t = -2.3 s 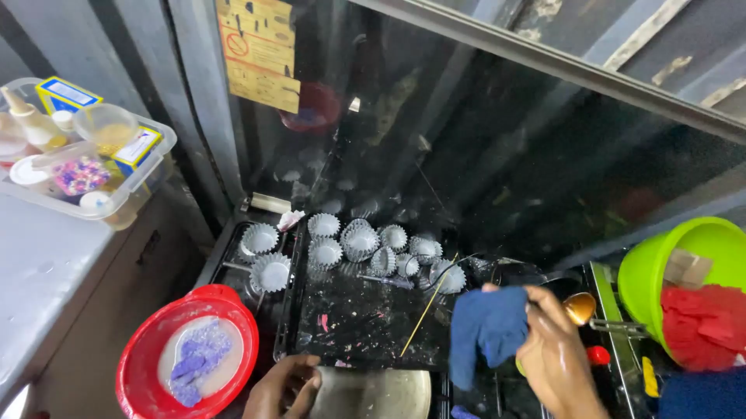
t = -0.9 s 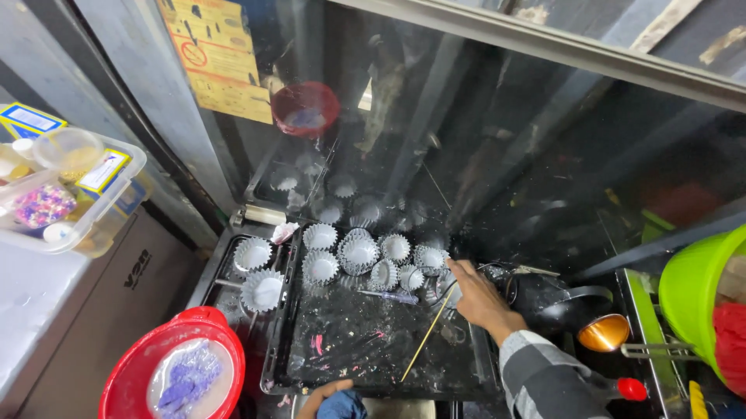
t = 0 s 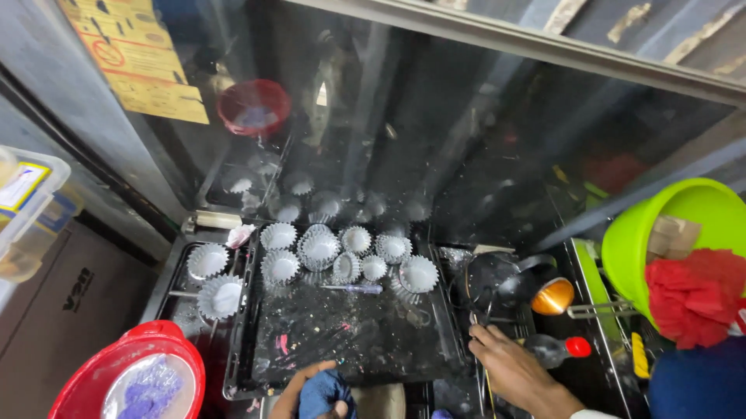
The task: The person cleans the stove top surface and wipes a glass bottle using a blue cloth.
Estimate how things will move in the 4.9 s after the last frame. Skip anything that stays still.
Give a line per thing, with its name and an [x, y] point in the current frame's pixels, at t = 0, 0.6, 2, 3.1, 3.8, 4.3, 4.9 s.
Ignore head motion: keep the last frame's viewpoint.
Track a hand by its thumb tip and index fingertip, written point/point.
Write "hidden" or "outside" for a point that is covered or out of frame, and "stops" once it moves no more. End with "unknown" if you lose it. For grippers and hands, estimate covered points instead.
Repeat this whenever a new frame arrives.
blue cloth: [325, 396] [397, 384] [323, 325] [299, 390] [359, 391] [410, 363] [354, 372]
wooden skewer: [486, 375] [475, 352] stops
left hand: [346, 397]/[335, 367] [400, 410]/[383, 361] [251, 390]/[254, 391] [260, 396]/[252, 401] [262, 408]/[256, 396] [254, 410]/[260, 400] [268, 391]/[266, 396]
right hand: [502, 363]/[471, 346] [396, 406]/[391, 358] [333, 341]/[329, 323] [326, 384]/[298, 389] [378, 377]/[366, 361] [433, 334]/[432, 326] [359, 367]/[358, 360]

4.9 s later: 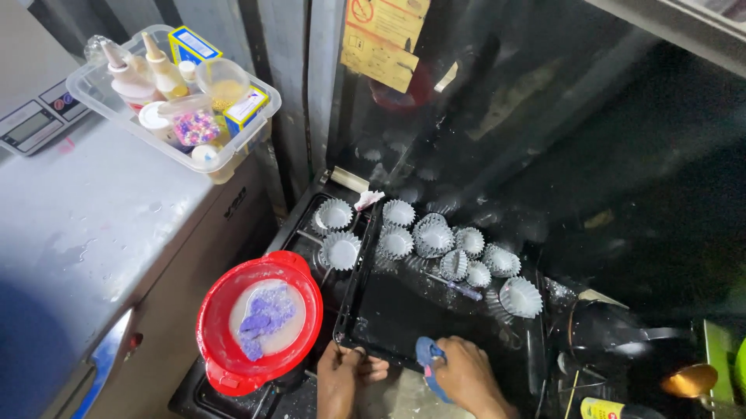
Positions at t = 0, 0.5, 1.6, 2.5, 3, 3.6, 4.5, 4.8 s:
blue cloth: [431, 363] [372, 331] [340, 341] [353, 295] [343, 359] [408, 399] [399, 398] [402, 395]
left hand: [358, 350]/[357, 353] [364, 360]/[360, 359] [321, 341]/[340, 325] [340, 352]/[348, 340] [343, 356]/[344, 343] [344, 369]/[342, 344] [351, 392]/[363, 382] [372, 397]/[375, 366]
right hand: [440, 360]/[437, 353] [377, 327]/[370, 307] [357, 345]/[335, 330] [370, 289]/[349, 279] [365, 354]/[337, 357] [429, 391]/[400, 389] outside/[411, 376] [421, 414]/[418, 381]

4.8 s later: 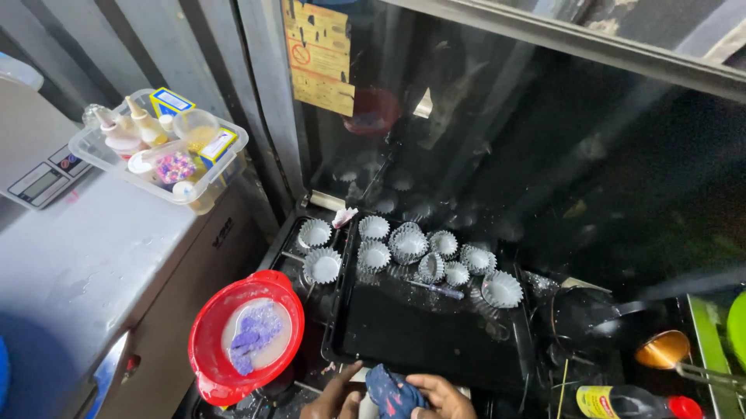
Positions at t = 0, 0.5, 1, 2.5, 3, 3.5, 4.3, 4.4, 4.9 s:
blue cloth: [394, 393] [353, 383] [338, 381] [400, 343] [364, 339] [352, 353] [317, 339] [312, 338] [309, 337]
large fluted metal tin: [501, 290] [501, 290] [502, 288] [435, 331] [441, 327] [408, 262] [325, 258] [325, 260] [322, 265]
left hand: [356, 391]/[359, 364] [345, 379]/[361, 369] [328, 385]/[331, 363] [411, 329]/[404, 314] [361, 319]/[352, 309] [349, 340]/[346, 328] [313, 335]/[317, 324] [310, 332]/[317, 324] [307, 332]/[314, 320]
right hand: [411, 410]/[409, 380] [417, 373]/[409, 360] [497, 307]/[518, 267] [429, 365]/[436, 297] [426, 356]/[456, 293] [399, 282]/[416, 245] [327, 280]/[329, 240] [328, 284]/[329, 240] [313, 290]/[330, 238]

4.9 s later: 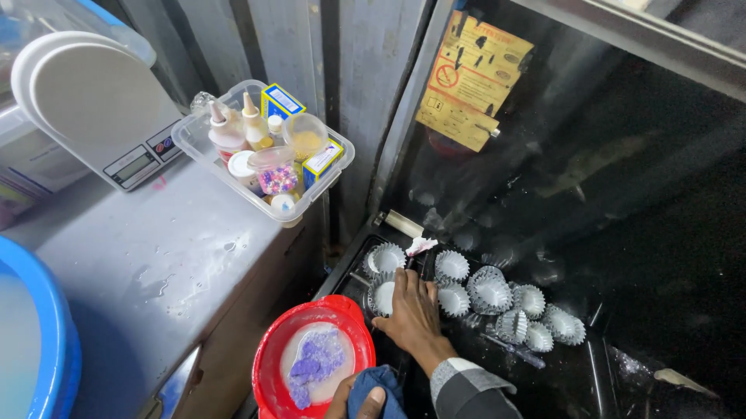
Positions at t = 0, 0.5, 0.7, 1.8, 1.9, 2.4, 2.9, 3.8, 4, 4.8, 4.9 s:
blue cloth: [379, 392] [376, 389] [370, 387] [370, 383] [370, 383] [364, 384] [376, 383] [399, 382] [413, 391] outside outside
fluted metal tin: [387, 260] [387, 260] [386, 259] [454, 263] stops
small fluted metal tin: hidden hidden hidden [377, 267] [377, 267] [377, 267] [372, 261] [453, 298] stops
left hand: [379, 389]/[383, 370] [379, 388]/[384, 372] [374, 387]/[373, 372] [373, 388]/[376, 372] [373, 389]/[376, 379] [366, 390]/[372, 381] unknown
right hand: [372, 321]/[399, 268] [374, 282]/[390, 261] [381, 265]/[390, 253] [458, 276]/[457, 276] [455, 278]/[454, 278] [385, 261]/[391, 250] [364, 258]/[384, 239] [459, 287]/[458, 281] [452, 326]/[452, 308] outside outside

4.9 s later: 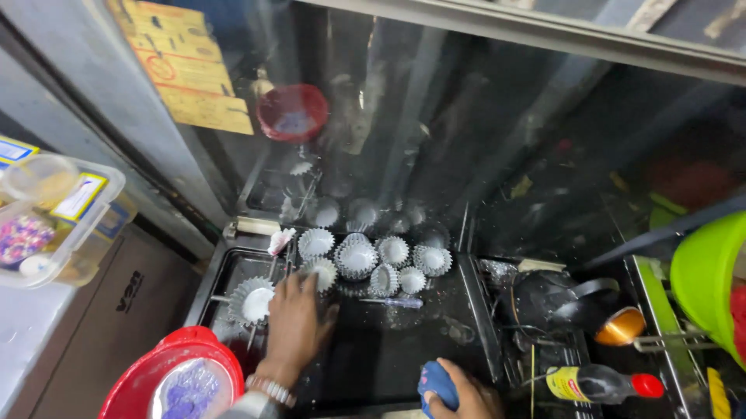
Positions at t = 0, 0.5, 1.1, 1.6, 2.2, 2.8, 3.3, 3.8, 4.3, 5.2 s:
blue cloth: [437, 385] [492, 364] [487, 382] [501, 410] outside outside outside hidden hidden hidden
black baking tray: [382, 326] [381, 330] [385, 341] [394, 360] outside outside outside outside stops
clear-handled screwdriver: [394, 301] [394, 301] [394, 301] [394, 301] [394, 301] [394, 301] [387, 402] outside outside outside
small fluted metal tin: [410, 280] [410, 280] [410, 280] [410, 280] [410, 280] [410, 280] [410, 280] [410, 280] [415, 310] [423, 371]
left hand: [333, 308]/[315, 275] [297, 356]/[275, 340] [290, 372]/[276, 363] [289, 391]/[273, 376] outside outside outside outside outside outside
right hand: [431, 393]/[444, 355] [490, 349]/[507, 353] [489, 364]/[503, 370] [500, 396]/[513, 404] outside outside outside/[412, 396] outside/[415, 417] [303, 412]/[303, 399] [409, 397]/[428, 364]

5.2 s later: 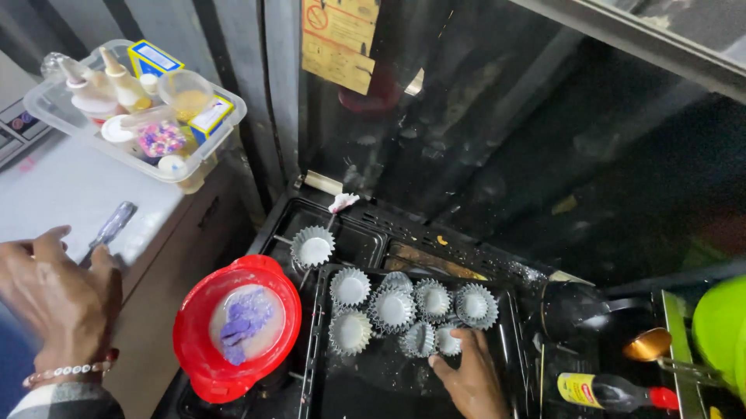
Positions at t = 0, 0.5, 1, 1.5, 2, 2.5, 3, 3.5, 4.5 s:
fluted metal tin: [349, 333] [349, 333] [354, 330] [343, 331] [342, 334] [341, 335] [349, 347] [356, 346] outside
fluted metal tin: [417, 339] [417, 339] [417, 339] [411, 337] [445, 332] [346, 334] [353, 346] [360, 346] outside
small fluted metal tin: [449, 340] [453, 345] [414, 308] [388, 309] [388, 309] [388, 309] [388, 309] [387, 322] outside
stack of fluted metal tins: [393, 306] [393, 306] [393, 306] [393, 306] [393, 306] [393, 306] [385, 312] [385, 320] outside
left hand: [98, 249]/[57, 232] [177, 256]/[160, 231] [361, 339]/[352, 299] [337, 345]/[327, 306] [333, 344]/[323, 312] [317, 339]/[323, 313] [347, 351]/[335, 327] [351, 347]/[350, 325] [337, 394]/[320, 370]
right hand: [433, 358]/[453, 336] [442, 363]/[453, 366] [398, 331]/[407, 328] [395, 350]/[429, 324] [426, 338]/[455, 314] [340, 356]/[356, 310] [366, 366]/[368, 327] [389, 352]/[388, 337] outside/[469, 405]

